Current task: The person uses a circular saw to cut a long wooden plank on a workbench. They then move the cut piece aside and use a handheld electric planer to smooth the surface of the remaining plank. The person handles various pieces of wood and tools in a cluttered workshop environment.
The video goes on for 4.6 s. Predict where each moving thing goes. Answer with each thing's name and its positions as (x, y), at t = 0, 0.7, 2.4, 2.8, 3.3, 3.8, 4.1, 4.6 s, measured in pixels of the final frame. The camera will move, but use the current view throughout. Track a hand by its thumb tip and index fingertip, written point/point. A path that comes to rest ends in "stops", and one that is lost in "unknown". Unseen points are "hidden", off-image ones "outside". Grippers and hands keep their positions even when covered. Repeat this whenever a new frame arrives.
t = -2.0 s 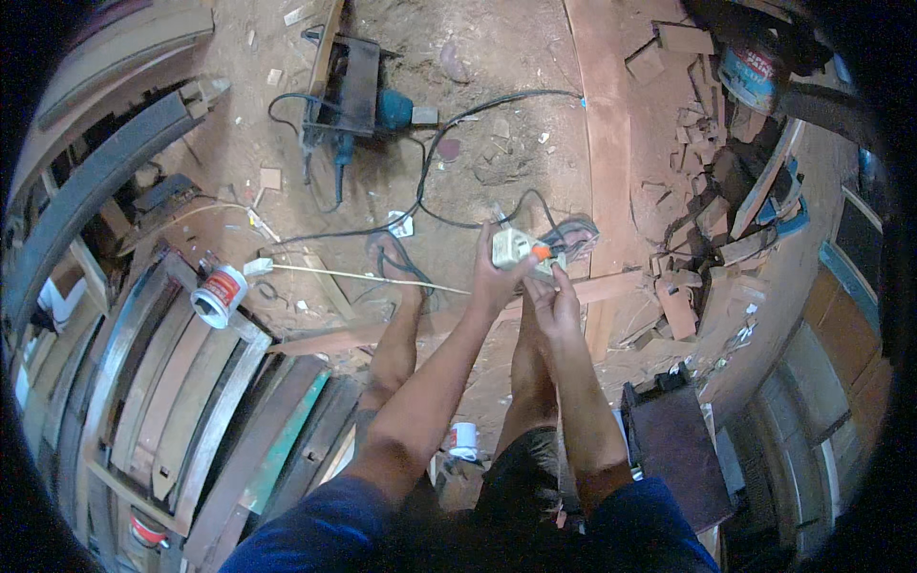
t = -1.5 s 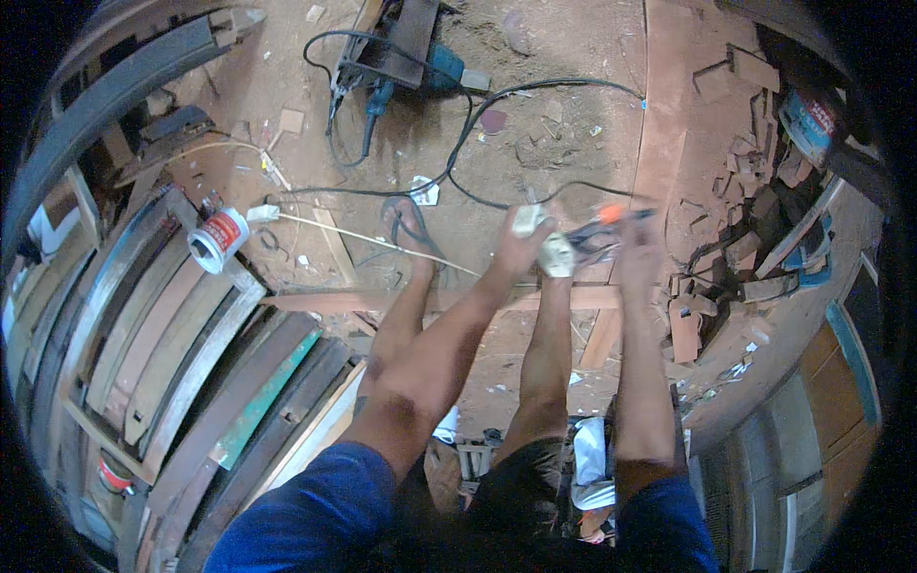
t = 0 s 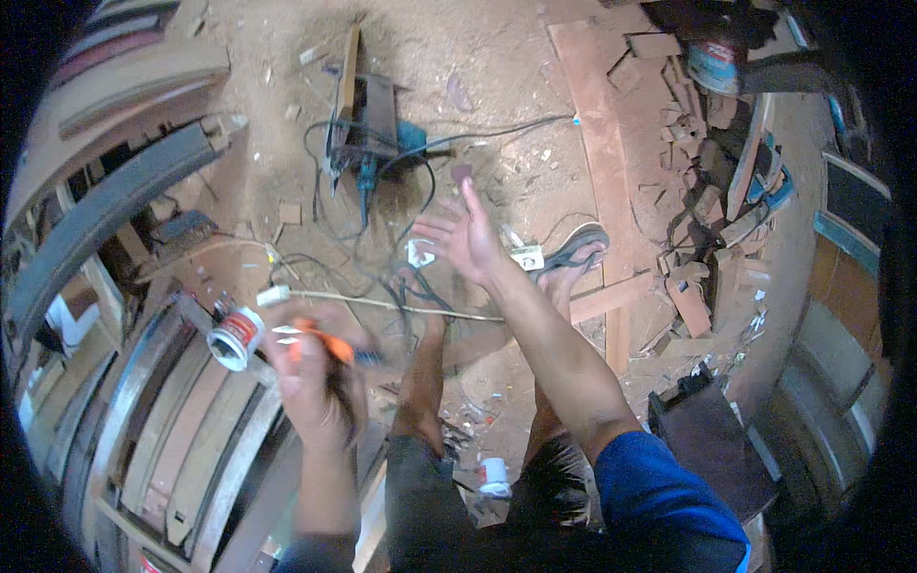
black power cord with orange plug: (327, 344) (479, 173) hidden (528, 165) stops
thin light-brown wood strip: (609, 186) (606, 174) (340, 263) (398, 436) (485, 411) (452, 356) (457, 370) (450, 453)
long thin wood strip with worn white paint: (480, 341) (480, 341) (480, 341) (480, 341) (480, 341) (447, 325) (458, 352) (448, 425)
left hand: (315, 347)/(303, 327) (458, 224)/(453, 199) (172, 205)/(145, 200) (355, 408)/(339, 396) (423, 423)/(404, 410) (399, 368)/(381, 346) (390, 383)/(385, 376) (369, 486)/(359, 480)
right hand: (464, 185)/(440, 201) (602, 217)/(625, 199) (552, 243)/(574, 192) (606, 383)/(619, 340) (571, 374)/(581, 359) (519, 316)/(515, 291) (537, 327)/(539, 318) (542, 376)/(549, 370)

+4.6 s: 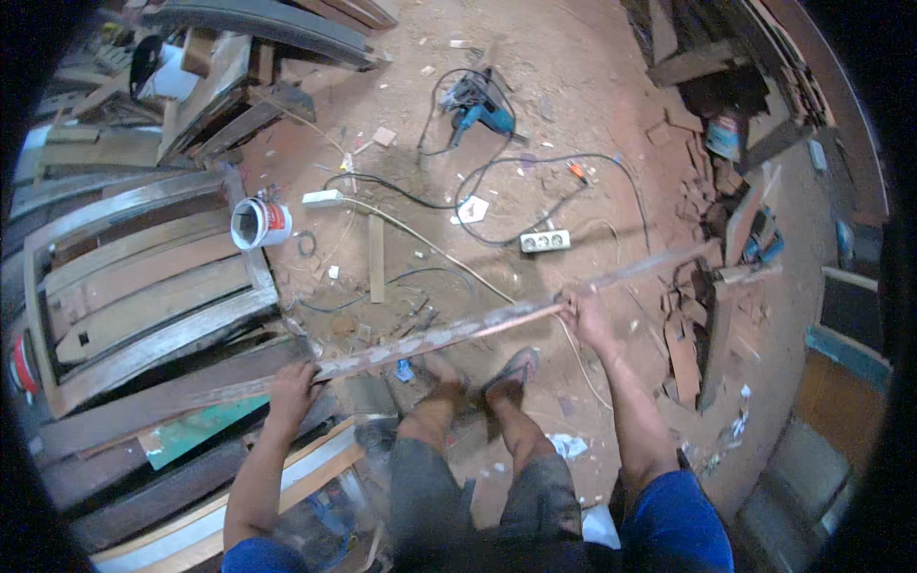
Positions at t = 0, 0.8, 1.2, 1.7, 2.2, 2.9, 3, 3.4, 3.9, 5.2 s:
thin light-brown wood strip: (451, 340) (455, 272) (458, 267) (476, 266) (477, 262) (597, 250) (632, 257) (755, 359) (734, 355) (741, 369)
long thin wood strip with worn white paint: (451, 331) (446, 254) (448, 250) (457, 254) (468, 248) (573, 251) (607, 252) (700, 284) (721, 350) (702, 306)
left hand: (320, 387)/(314, 373) (405, 239)/(395, 228) (423, 237)/(409, 227) (426, 241)/(421, 243) (425, 224)/(413, 215) (523, 179)/(512, 153) (540, 169)/(541, 145) (691, 194)/(706, 192) (750, 341)/(743, 334) (701, 257)/(684, 252)
right hand: (557, 311)/(565, 305) (604, 341)/(618, 329) (619, 431)/(625, 429) (635, 393)/(632, 393) (605, 410)/(610, 404) (653, 330)/(658, 320) (686, 335)/(693, 324) (735, 375)/(747, 369) (736, 374)/(724, 356) (733, 360)/(730, 360)

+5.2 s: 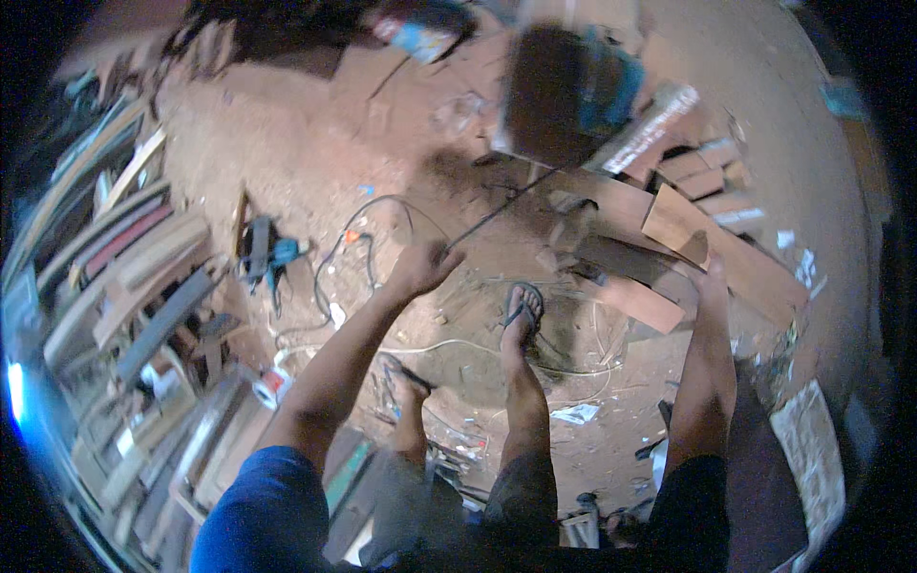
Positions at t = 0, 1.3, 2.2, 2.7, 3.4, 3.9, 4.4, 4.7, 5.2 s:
black power cord with orange plug: (352, 236) (338, 297) (289, 376) (270, 387) (332, 339) (329, 319) (224, 347) (187, 298) (271, 369)
white power strip with pale cable: (275, 367) (275, 367) (275, 367) (275, 367) (275, 367) (275, 367) (286, 362) (280, 368) (259, 387)
blue electric planer: (606, 83) (446, 257) (267, 447) (247, 392) (241, 309) stops
left hand: (464, 257)/(446, 262) (266, 559)/(265, 554) (205, 513)/(212, 511) (162, 455)/(167, 449) (237, 408)/(243, 405) (252, 387)/(252, 387) (287, 356)/(294, 356) (281, 361)/(285, 360) (261, 387)/(264, 376)
right hand: (701, 251)/(703, 247) (482, 227)/(494, 233) (270, 438)/(278, 438) (241, 383)/(243, 384) (336, 336)/(340, 337) (289, 342)/(292, 338) (212, 401)/(212, 398) (201, 348)/(200, 343) (235, 384)/(235, 381)

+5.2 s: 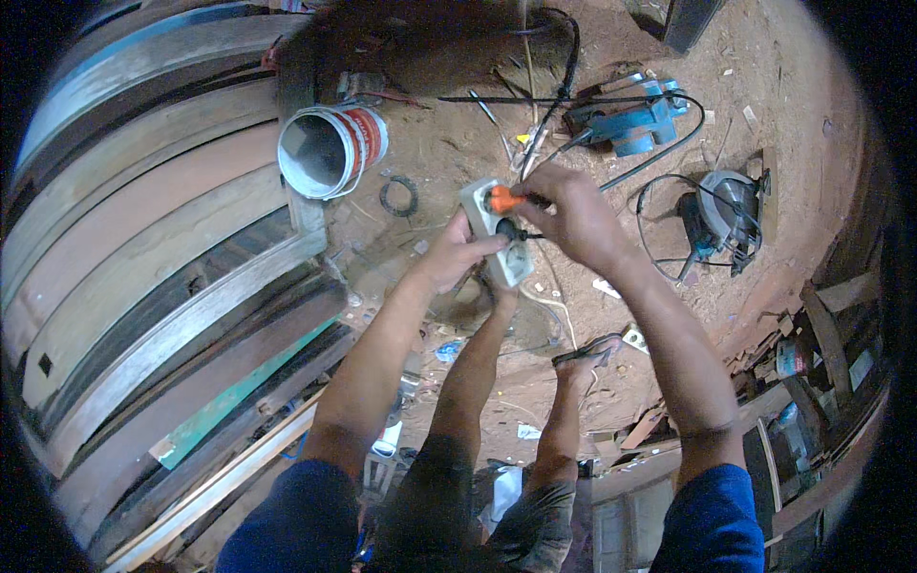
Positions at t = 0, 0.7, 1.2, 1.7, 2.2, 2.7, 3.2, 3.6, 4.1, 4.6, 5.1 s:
black power cord with orange plug: (503, 199) (519, 197) (440, 154) (440, 154) (440, 154) (440, 154) (440, 154) (440, 154) hidden hidden hidden
white power strip with pale cable: (497, 232) (519, 231) (466, 184) (466, 184) (466, 184) (466, 184) (466, 184) (466, 184) (466, 184) (466, 184) hidden
left hand: (503, 240)/(496, 201) (531, 245)/(520, 198) (410, 229)/(394, 200) (436, 309)/(429, 286) (569, 345)/(559, 330) (674, 435)/(654, 433) (701, 390)/(682, 396) (871, 382)/(861, 371) unknown
right hand: (526, 200)/(524, 185) (538, 213)/(542, 207) (563, 261)/(575, 243) (651, 361)/(653, 355) (588, 425)/(590, 418) (709, 447)/(708, 439) (797, 518)/(797, 515) (777, 498)/(774, 487) (760, 498)/(758, 488) (779, 524)/(776, 515) (812, 515)/(808, 506)

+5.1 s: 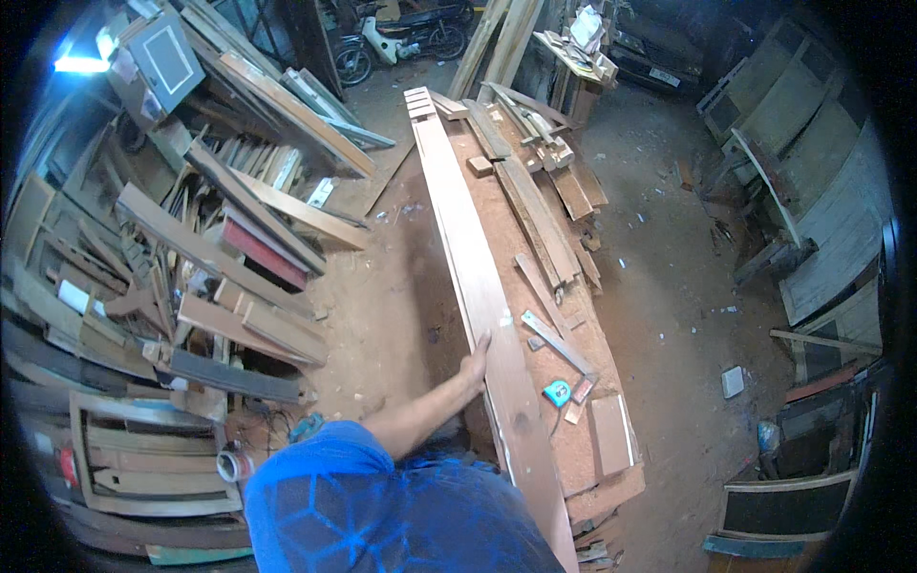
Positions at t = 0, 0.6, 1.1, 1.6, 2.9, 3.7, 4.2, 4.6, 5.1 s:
long thick wooden beam: (487, 301) (482, 255) (474, 197) (491, 153) (458, 185) (477, 116) (458, 113) (445, 104) (435, 93)
left hand: (486, 335)/(492, 353) (450, 251)/(473, 253) (415, 179)/(457, 171) (417, 123)/(465, 107) (437, 174)/(462, 181) (469, 108)/(477, 114) (468, 124)/(451, 124) (459, 124)/(447, 122) (455, 120)/(451, 116)
right hand: (600, 550)/(590, 549) (574, 429)/(558, 427) (573, 317)/(577, 280) (577, 224)/(576, 174) (574, 279)/(571, 301) (571, 113)/(580, 150) (527, 152)/(529, 173) (495, 132)/(497, 147) (454, 119)/(468, 121)

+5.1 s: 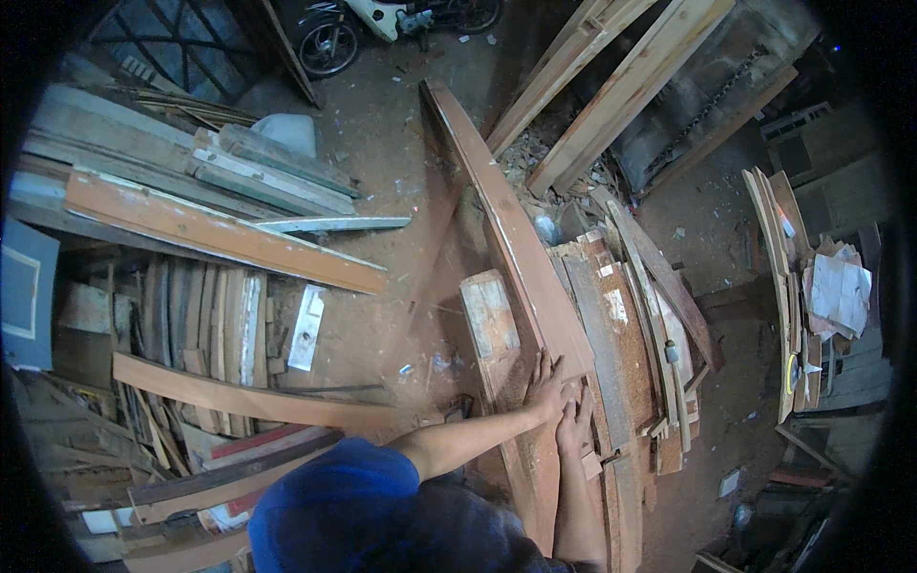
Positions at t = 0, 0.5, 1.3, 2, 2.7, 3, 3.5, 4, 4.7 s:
long thick wooden beam: (516, 236) (505, 216) (505, 198) stops
left hand: (568, 382)/(556, 350) (548, 339)/(545, 314) (397, 407)/(392, 406) (386, 494)/(391, 494) (374, 487)/(376, 487) (378, 502)/(380, 501) (362, 500)/(367, 500) (357, 504)/(361, 504) (314, 513)/(321, 513)
right hand: (570, 399)/(588, 387) (550, 332)/(554, 324) (546, 463)/(548, 453) outside outside outside outside outside outside

